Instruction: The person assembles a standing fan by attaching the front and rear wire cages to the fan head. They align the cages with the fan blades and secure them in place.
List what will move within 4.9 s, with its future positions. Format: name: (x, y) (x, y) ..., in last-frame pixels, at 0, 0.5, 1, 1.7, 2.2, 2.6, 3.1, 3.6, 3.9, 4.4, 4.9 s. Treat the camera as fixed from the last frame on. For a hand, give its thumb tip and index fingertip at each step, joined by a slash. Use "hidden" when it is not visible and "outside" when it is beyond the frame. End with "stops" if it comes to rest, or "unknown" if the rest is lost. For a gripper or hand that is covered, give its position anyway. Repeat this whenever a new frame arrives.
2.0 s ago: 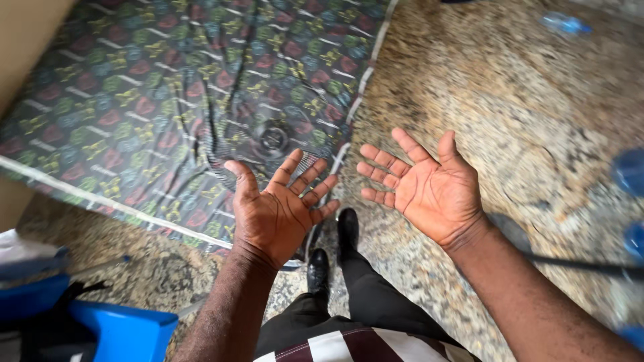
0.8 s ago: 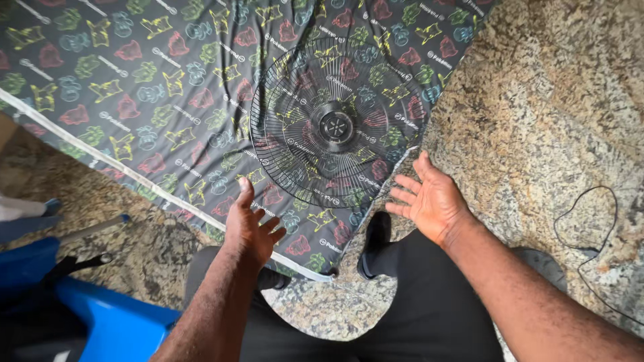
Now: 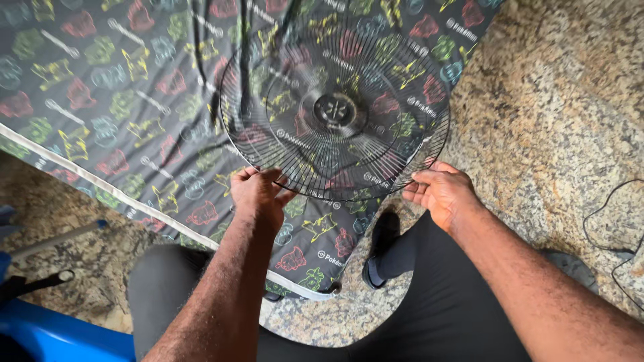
black wire front fan cage: (335, 111) (367, 105) (521, 159) (641, 288) outside outside outside outside outside outside outside
left hand: (278, 172)/(258, 170) (292, 168)/(257, 156) (428, 179)/(411, 142) (566, 174)/(564, 152) outside outside outside outside outside outside outside
right hand: (416, 173)/(420, 165) (505, 180)/(494, 161) outside outside unknown

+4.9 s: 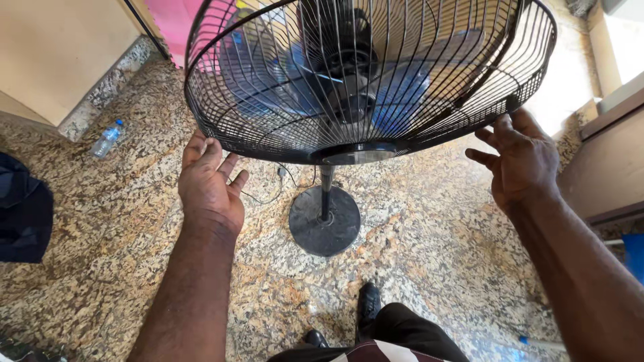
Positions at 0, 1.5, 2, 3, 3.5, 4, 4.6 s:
black wire front fan cage: (366, 90) (362, 71) (365, 74) (368, 65) stops
left hand: (214, 142)/(205, 129) (211, 124)/(194, 113) (213, 118)/(200, 108) (236, 134)/(204, 121) (234, 133)/(230, 149) (218, 139)/(231, 142) (218, 136)/(226, 146)
right hand: (502, 116)/(492, 105) (521, 52)/(507, 42) (522, 47)/(511, 37) (510, 71)/(510, 50) (509, 88)/(504, 68) (478, 106)/(483, 81) (488, 106)/(486, 68)

